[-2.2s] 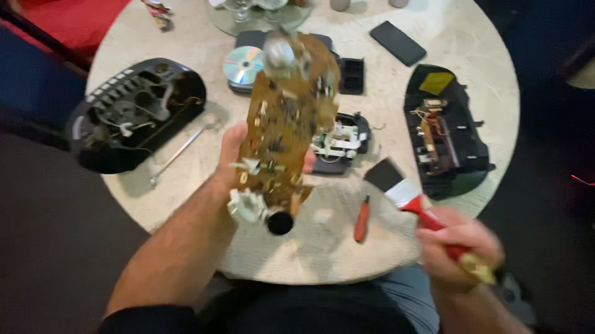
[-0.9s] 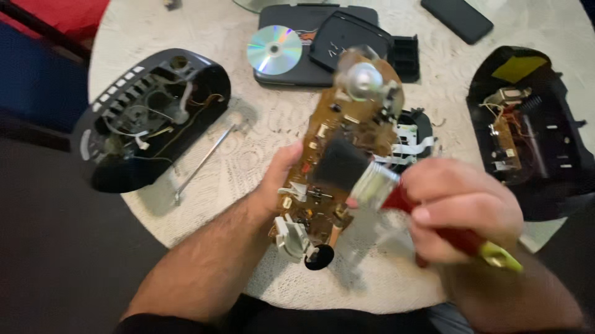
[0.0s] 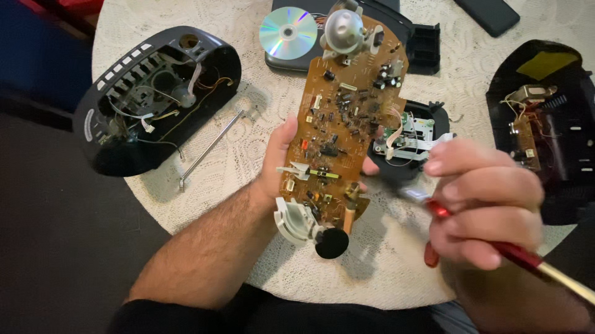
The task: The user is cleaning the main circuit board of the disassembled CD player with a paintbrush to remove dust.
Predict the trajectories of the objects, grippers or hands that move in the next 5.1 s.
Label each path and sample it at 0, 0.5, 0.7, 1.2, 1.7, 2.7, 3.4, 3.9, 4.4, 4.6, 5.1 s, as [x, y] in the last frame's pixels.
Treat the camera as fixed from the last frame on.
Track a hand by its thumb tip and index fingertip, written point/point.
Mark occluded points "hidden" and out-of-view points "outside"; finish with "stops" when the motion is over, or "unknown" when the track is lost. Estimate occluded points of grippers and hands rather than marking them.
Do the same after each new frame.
brown circuit board: [339, 128] [345, 137] [347, 134] [348, 135] [352, 119] [357, 118] [343, 114] [364, 131] stops
red-handled paintbrush: [460, 223] [376, 203] [371, 195] [371, 184] [415, 161] [425, 170] [460, 154] [441, 214] [426, 203] [407, 220] [468, 200]
left hand: [297, 120]/[372, 134] [308, 138]/[356, 126] [310, 135]/[342, 135] [308, 127]/[344, 143] [321, 184]/[366, 125] [312, 176]/[364, 119] [310, 148]/[350, 101] [313, 143]/[372, 124] [308, 143]/[372, 128] [309, 146]/[376, 132] [300, 142]/[373, 123]
right hand: [490, 264]/[451, 220] [348, 193]/[346, 185] [350, 183]/[348, 188] [366, 187]/[360, 181] [377, 159]/[374, 134] [394, 159]/[378, 135] [447, 183]/[465, 158] [425, 225]/[415, 212] [415, 216]/[405, 203] [398, 234]/[382, 210] [450, 203]/[435, 193]

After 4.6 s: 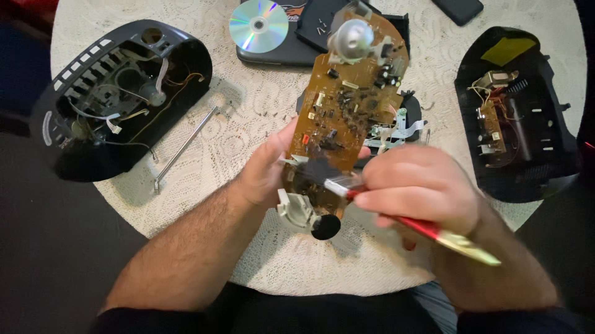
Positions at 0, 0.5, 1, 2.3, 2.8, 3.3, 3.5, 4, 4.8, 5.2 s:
brown circuit board: [337, 121] [339, 119] [341, 120] [351, 141] [356, 137] [358, 138] [356, 136] [353, 146] [344, 143] [346, 143]
red-handled paintbrush: [381, 207] [437, 183] [382, 209] [430, 176] [413, 204] [443, 167] [421, 198] [440, 188] [448, 164] [450, 162]
left hand: [280, 139]/[348, 122] [271, 135]/[345, 113] [266, 133]/[348, 115] [323, 146]/[361, 128] [326, 152]/[350, 121] [329, 151]/[357, 125] [324, 151]/[352, 124] [324, 151]/[361, 132] [303, 136]/[345, 124] [307, 137]/[344, 122]
right hand: [373, 221]/[357, 199] [420, 187]/[407, 179] [372, 222]/[356, 202] [419, 186]/[427, 178] [400, 210]/[408, 206] [426, 159]/[437, 158] [407, 206]/[419, 199] [431, 204]/[451, 192] [434, 163]/[449, 161] [442, 157]/[446, 163]

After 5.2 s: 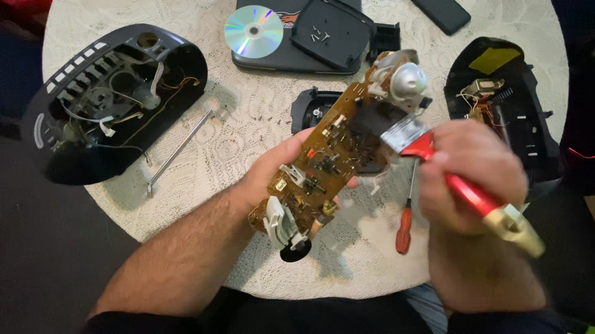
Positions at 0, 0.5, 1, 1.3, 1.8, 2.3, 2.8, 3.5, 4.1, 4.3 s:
brown circuit board: [339, 148] [336, 157] [332, 147] [335, 152] [334, 150] [327, 137] [336, 146] [337, 143] stops
red-handled paintbrush: [439, 167] [406, 221] [427, 177] [431, 195] [436, 189] [407, 200] [382, 219] [359, 232] [361, 254] [374, 243]
left hand: [301, 142]/[337, 128] [296, 144]/[334, 135] [293, 136]/[340, 134] [298, 144]/[344, 134] [295, 140]/[336, 127] [283, 136]/[321, 126] [300, 134]/[346, 138] [298, 137]/[341, 124] [306, 155]/[346, 134] [308, 158]/[348, 134]
right hand: [431, 162]/[435, 168] [388, 233]/[392, 224] [416, 184]/[425, 178] [426, 209]/[429, 197] [427, 204]/[425, 190] [398, 204]/[400, 208] [382, 244]/[374, 225] [350, 241]/[350, 233] [361, 269]/[361, 260] [358, 247]/[354, 238]

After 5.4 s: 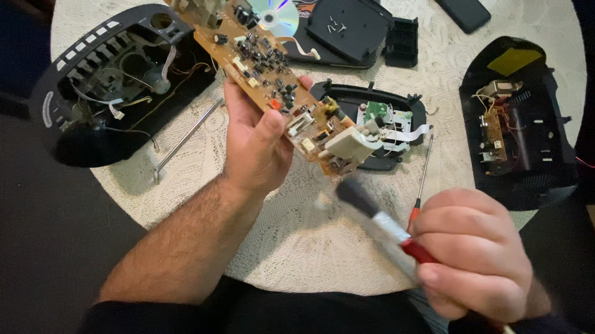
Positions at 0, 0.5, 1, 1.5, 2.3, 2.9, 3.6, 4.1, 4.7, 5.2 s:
brown circuit board: [270, 83] [268, 77] [256, 76] [270, 83] [270, 83] [274, 87] [286, 91] [291, 84] [283, 87] [281, 82]
red-handled paintbrush: [426, 260] [385, 242] [439, 242] [419, 231] [444, 258] [386, 234] [395, 234] [399, 230] [415, 240] [428, 262]
left hand: [275, 115]/[254, 59] [277, 116]/[244, 56] [241, 101]/[225, 65] [230, 93]/[283, 59] [227, 91]/[285, 58] [243, 110]/[273, 57] [254, 119]/[303, 74] [287, 169]/[328, 64] [313, 173]/[283, 65] [302, 164]/[293, 61]
right hand: [439, 295]/[432, 272] [368, 246]/[378, 247] [433, 258]/[427, 249] [427, 269]/[406, 238] [455, 281]/[437, 265] [356, 214]/[340, 186] [361, 215]/[345, 194] [362, 217]/[344, 188] [374, 241]/[347, 199] [451, 332]/[411, 268]

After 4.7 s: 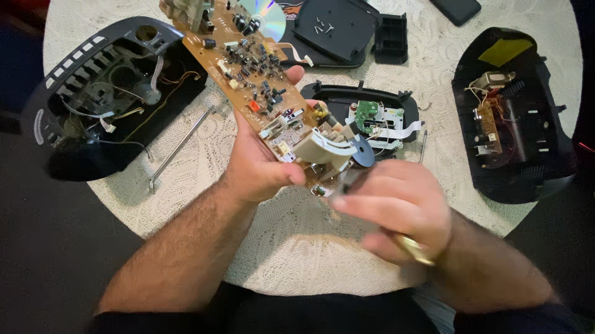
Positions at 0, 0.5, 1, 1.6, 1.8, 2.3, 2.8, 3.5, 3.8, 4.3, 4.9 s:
brown circuit board: [265, 93] [263, 88] [274, 93] [312, 114] [320, 119] [335, 126] [347, 124] [365, 105] [419, 8] outside [392, 3]
red-handled paintbrush: [402, 241] [414, 263] [399, 252] [451, 210] [416, 226] [412, 226] [403, 211] [478, 247] hidden outside outside
left hand: [298, 178]/[266, 70] [287, 169]/[276, 66] [294, 170]/[294, 70] [281, 179]/[343, 111] [279, 182]/[345, 118] [281, 182]/[358, 126] [299, 165]/[371, 118] [311, 196]/[394, 113] [320, 115]/[476, 33] [329, 53]/[438, 9] [320, 26]/outside
right hand: [361, 244]/[334, 202] outside/[399, 270] [407, 314]/[392, 259] [498, 245]/[465, 215] [428, 249]/[396, 231] [401, 239]/[384, 229] [399, 229]/[386, 207] [462, 293]/[470, 278] unknown

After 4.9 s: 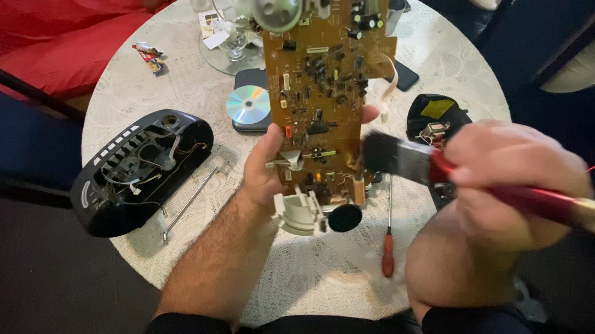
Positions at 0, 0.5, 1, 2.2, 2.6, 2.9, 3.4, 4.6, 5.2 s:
brown circuit board: [318, 107] [286, 95] [285, 94] [334, 101] [334, 103] [337, 104] [331, 104] [335, 104] [338, 106]
red-handled paintbrush: [470, 181] [494, 176] [450, 208] [415, 168] [405, 171] [401, 179] [423, 163] [441, 186] [461, 187]
left hand: [278, 123]/[348, 96] [239, 107]/[316, 73] [237, 106]/[314, 76] [286, 123]/[360, 103] [287, 125]/[363, 109] [290, 129]/[364, 110] [285, 126]/[358, 102] [286, 124]/[361, 103] [286, 125]/[363, 107]
right hand: [460, 194]/[462, 175] [491, 185]/[502, 170] [427, 215]/[428, 208] [395, 180]/[405, 176] [394, 173]/[400, 173] [376, 195]/[386, 177] [407, 165]/[407, 165] [411, 186]/[417, 177] [431, 182]/[440, 181]

